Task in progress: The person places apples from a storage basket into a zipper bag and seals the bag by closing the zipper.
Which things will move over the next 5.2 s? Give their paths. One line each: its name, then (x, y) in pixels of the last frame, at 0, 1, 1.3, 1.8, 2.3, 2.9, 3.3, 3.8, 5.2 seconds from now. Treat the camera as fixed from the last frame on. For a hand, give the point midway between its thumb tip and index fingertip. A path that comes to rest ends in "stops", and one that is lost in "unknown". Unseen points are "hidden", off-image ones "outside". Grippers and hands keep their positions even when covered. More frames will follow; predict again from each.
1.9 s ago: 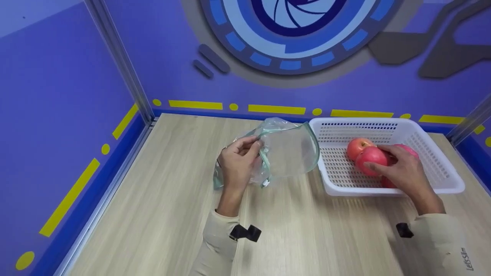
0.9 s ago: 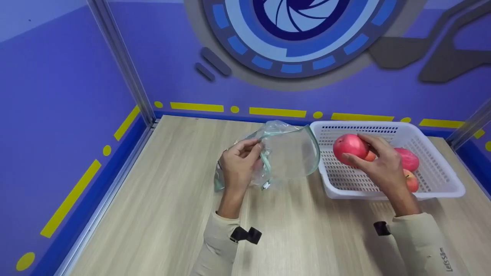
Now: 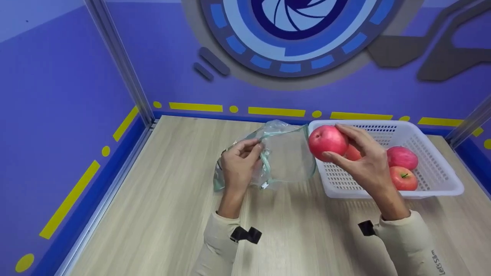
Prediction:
red apple: (328, 143) (305, 155) (297, 155) (290, 157) (265, 172) (265, 172) (265, 172) (266, 172) (256, 173)
left hand: (263, 146) (264, 147) (263, 146) (261, 144) (257, 142) (253, 139) (256, 141) (262, 154) (260, 144)
right hand: (334, 143) (309, 155) (301, 156) (292, 159) (297, 160) (307, 157) (305, 156) (311, 154) (327, 143)

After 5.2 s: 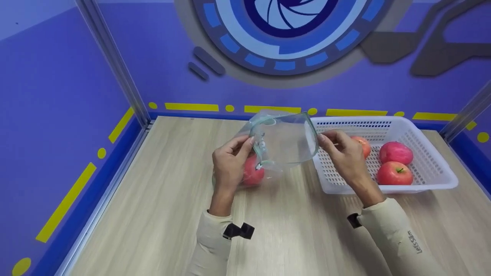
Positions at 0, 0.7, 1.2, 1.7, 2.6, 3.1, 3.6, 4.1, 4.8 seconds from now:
orange-red apple: (361, 147) (361, 147) (351, 148) (353, 148) (347, 151) (344, 152) (342, 146) (337, 136) (327, 123)
right hand: (322, 140) (346, 138) (353, 139) (361, 143) (352, 150) (349, 150) (348, 142) (345, 136) (336, 127)

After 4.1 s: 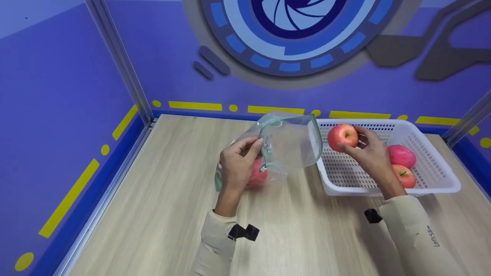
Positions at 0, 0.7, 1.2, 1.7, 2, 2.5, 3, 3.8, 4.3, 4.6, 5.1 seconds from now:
clear zipper bag with green trim: (273, 149) (275, 149) (273, 149) (271, 151) (270, 150) (270, 155) (270, 156) (264, 131) (271, 147) (276, 154) (285, 156)
red apple: (257, 173) (257, 173) (257, 173) (257, 173) (257, 173) (257, 173) (257, 173) (255, 162) (262, 174) (266, 177) (265, 177)
orange-red apple: (342, 138) (334, 125) (316, 135) (306, 142) (304, 142) (274, 166) (274, 166) (270, 140) (281, 159) stops
left hand: (264, 144) (265, 145) (267, 145) (268, 145) (268, 145) (262, 142) (258, 140) (237, 91) (256, 116) (262, 133) (265, 143)
right hand: (349, 138) (342, 129) (321, 138) (309, 145) (308, 144) (314, 147) (319, 154) (320, 106) (321, 122) (324, 132) (346, 136)

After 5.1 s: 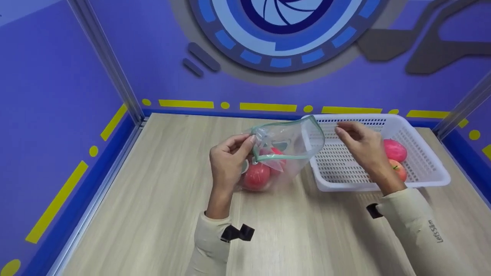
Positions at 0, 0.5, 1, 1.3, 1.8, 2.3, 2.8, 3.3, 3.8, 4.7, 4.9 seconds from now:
pinkish-red apple: (394, 150) (394, 150) (386, 149) (386, 149) (383, 150) (379, 149) (371, 137) (350, 124) (334, 127) (297, 148) (291, 164)
left hand: (256, 142) (257, 140) (257, 141) (255, 141) (255, 141) (255, 140) (256, 140) (262, 143) stops
right hand: (338, 131) (377, 135) (394, 142) (395, 147) (389, 148) (386, 148) (378, 135) (356, 125) (342, 131) (317, 138) (324, 138)

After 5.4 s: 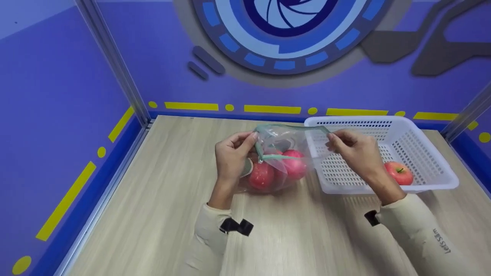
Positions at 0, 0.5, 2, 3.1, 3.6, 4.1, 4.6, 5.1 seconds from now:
clear zipper bag with green trim: (279, 157) (264, 133) (275, 148) (276, 155) stops
red apple: (262, 176) (256, 168) (251, 167) hidden hidden hidden hidden hidden
pinkish-red apple: (292, 164) (274, 146) (277, 157) (273, 169) stops
red-yellow apple with stem: (399, 174) (399, 174) (399, 174) (391, 174) (391, 173) (389, 172) (378, 157) (355, 147)
left hand: (259, 137) (239, 98) (256, 130) (263, 146) stops
right hand: (330, 140) (320, 97) (321, 129) (387, 158) (389, 167) (388, 173) (377, 156) (357, 149)

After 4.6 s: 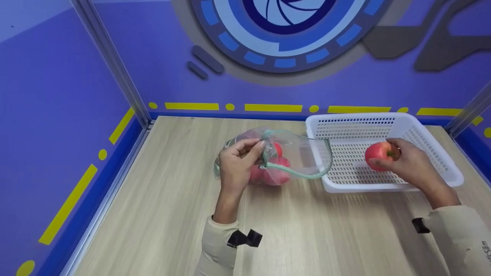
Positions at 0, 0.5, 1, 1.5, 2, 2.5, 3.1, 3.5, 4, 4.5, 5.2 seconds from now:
clear zipper bag with green trim: (278, 157) (277, 157) (277, 157) (276, 157) (272, 158) (268, 159) (265, 159) (264, 160) (271, 157) (272, 140) (272, 139)
pinkish-red apple: (277, 171) (277, 171) (277, 171) (277, 171) (277, 171) (277, 171) (277, 171) (277, 171) (263, 176) (261, 163) (269, 162)
red-yellow apple with stem: (381, 156) (359, 148) (353, 145) (337, 154) (322, 154) (306, 151) (290, 162) (285, 167) (286, 165) (283, 139) (289, 139)
left hand: (265, 147) (266, 147) (266, 147) (267, 147) (271, 149) (271, 148) (260, 142) (255, 142) (251, 139) (245, 116) (249, 107)
right hand: (380, 153) (360, 148) (356, 148) (343, 159) (325, 156) (307, 150) (308, 155) (303, 167) (319, 148) (325, 124) (326, 115)

